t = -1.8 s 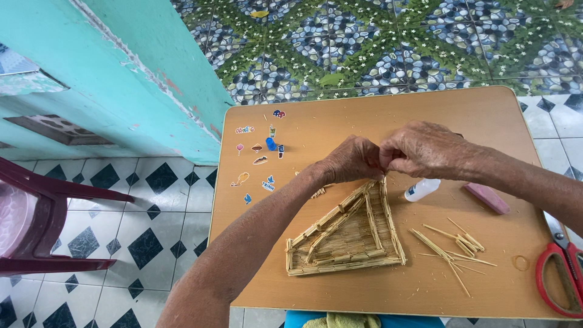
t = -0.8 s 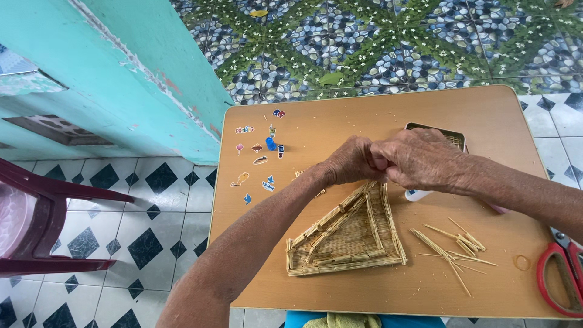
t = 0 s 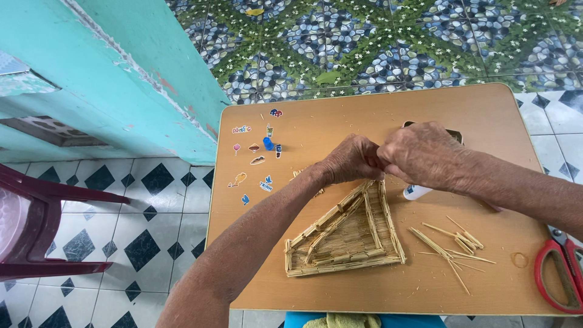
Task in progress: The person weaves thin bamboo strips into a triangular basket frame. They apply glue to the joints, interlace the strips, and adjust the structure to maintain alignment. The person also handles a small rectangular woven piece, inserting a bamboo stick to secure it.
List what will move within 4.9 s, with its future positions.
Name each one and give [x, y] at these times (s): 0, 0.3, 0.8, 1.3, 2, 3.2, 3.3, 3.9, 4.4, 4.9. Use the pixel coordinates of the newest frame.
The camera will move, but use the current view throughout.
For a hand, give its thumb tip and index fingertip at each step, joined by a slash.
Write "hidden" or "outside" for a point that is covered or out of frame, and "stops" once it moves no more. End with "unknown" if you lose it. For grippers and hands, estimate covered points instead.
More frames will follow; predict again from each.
left hand: [383, 179]/[381, 171] [379, 179]/[376, 171] [380, 182]/[381, 172] [380, 180]/[380, 169] [379, 181]/[370, 170] [384, 181]/[378, 173] [383, 180]/[378, 172] [376, 172]/[380, 172] [372, 167]/[382, 170] [369, 160]/[383, 164]

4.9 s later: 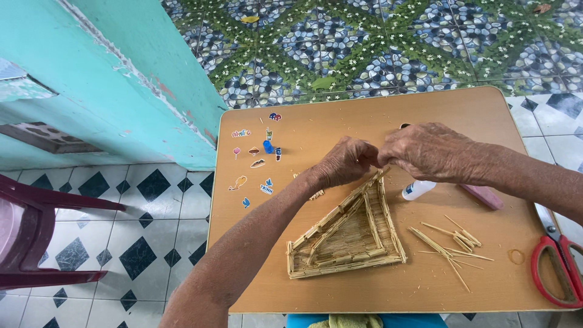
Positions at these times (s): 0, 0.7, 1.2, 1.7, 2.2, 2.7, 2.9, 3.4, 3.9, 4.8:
left hand: [367, 162]/[382, 165] [339, 146]/[363, 149] [308, 154]/[342, 160] outside outside outside outside outside/[344, 309] [335, 327]/[332, 305] [311, 313]/[315, 303]
right hand: [389, 161]/[389, 167] [395, 154]/[389, 160] [452, 169]/[443, 154] [492, 267]/[482, 248] [469, 279]/[464, 266] [454, 255]/[458, 238] [451, 256]/[452, 239] [457, 253]/[463, 236] [460, 248]/[465, 234] [463, 244]/[466, 235]

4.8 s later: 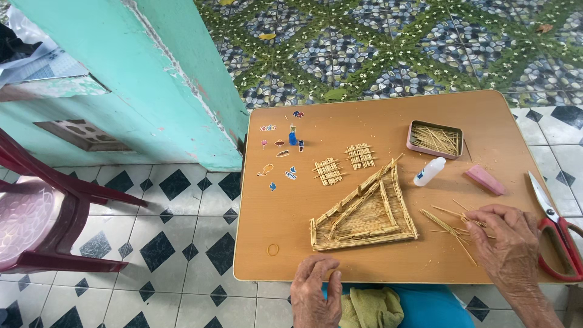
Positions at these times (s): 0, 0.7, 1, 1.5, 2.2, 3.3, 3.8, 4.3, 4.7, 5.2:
left hand: [334, 271]/[338, 263] [323, 240]/[314, 222] [296, 218]/[295, 202] [293, 228]/[294, 215] [294, 233]/[296, 221] [295, 226]/[298, 215] stops
right hand: [469, 222]/[472, 213] [376, 155]/[369, 149] [336, 161]/[334, 155] [340, 165]/[328, 152] [371, 145]/[367, 157] [375, 138]/[377, 146] [377, 139]/[375, 146] [366, 143]/[363, 146] [362, 142]/[358, 150] [364, 141]/[359, 149]

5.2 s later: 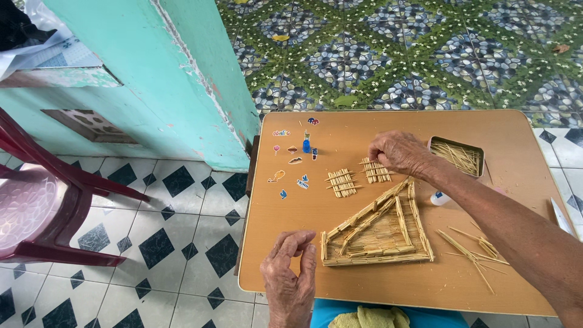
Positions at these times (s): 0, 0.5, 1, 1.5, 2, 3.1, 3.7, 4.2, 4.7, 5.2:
left hand: [311, 244]/[314, 234] [306, 219]/[310, 208] [324, 189]/[328, 179] [318, 188]/[328, 181] [317, 193]/[332, 182] [323, 192]/[331, 185] [325, 193]/[331, 186] [324, 191]/[332, 184] [323, 187]/[330, 181] [323, 187]/[324, 180]
right hand: [381, 153]/[375, 161] [381, 147]/[376, 155] [352, 167]/[354, 170] [351, 171]/[350, 174] [351, 169]/[349, 175] [347, 172]/[346, 173] [347, 173]/[345, 174] [346, 172]/[346, 176] [348, 167]/[347, 173] [355, 172]/[355, 173]

